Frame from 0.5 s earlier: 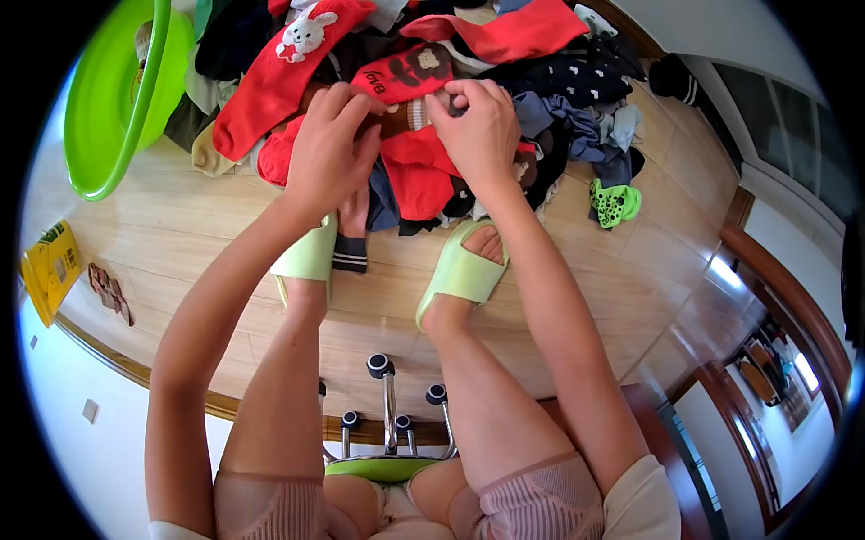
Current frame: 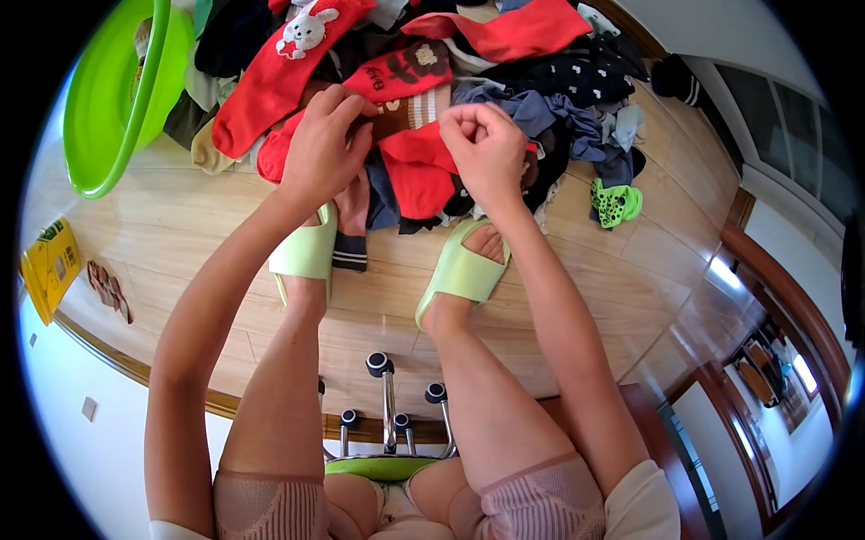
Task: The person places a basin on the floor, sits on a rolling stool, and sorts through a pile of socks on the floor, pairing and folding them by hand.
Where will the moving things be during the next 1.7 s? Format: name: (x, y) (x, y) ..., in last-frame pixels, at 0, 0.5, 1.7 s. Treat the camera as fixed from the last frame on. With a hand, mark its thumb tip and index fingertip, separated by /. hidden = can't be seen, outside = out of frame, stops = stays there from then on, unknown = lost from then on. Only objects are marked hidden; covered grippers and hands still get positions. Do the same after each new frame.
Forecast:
left hand: (365, 125)/(369, 110) (391, 145)/(388, 129) (375, 162)/(374, 157)
right hand: (447, 121)/(455, 126) (579, 281)/(596, 274) (457, 152)/(462, 143)

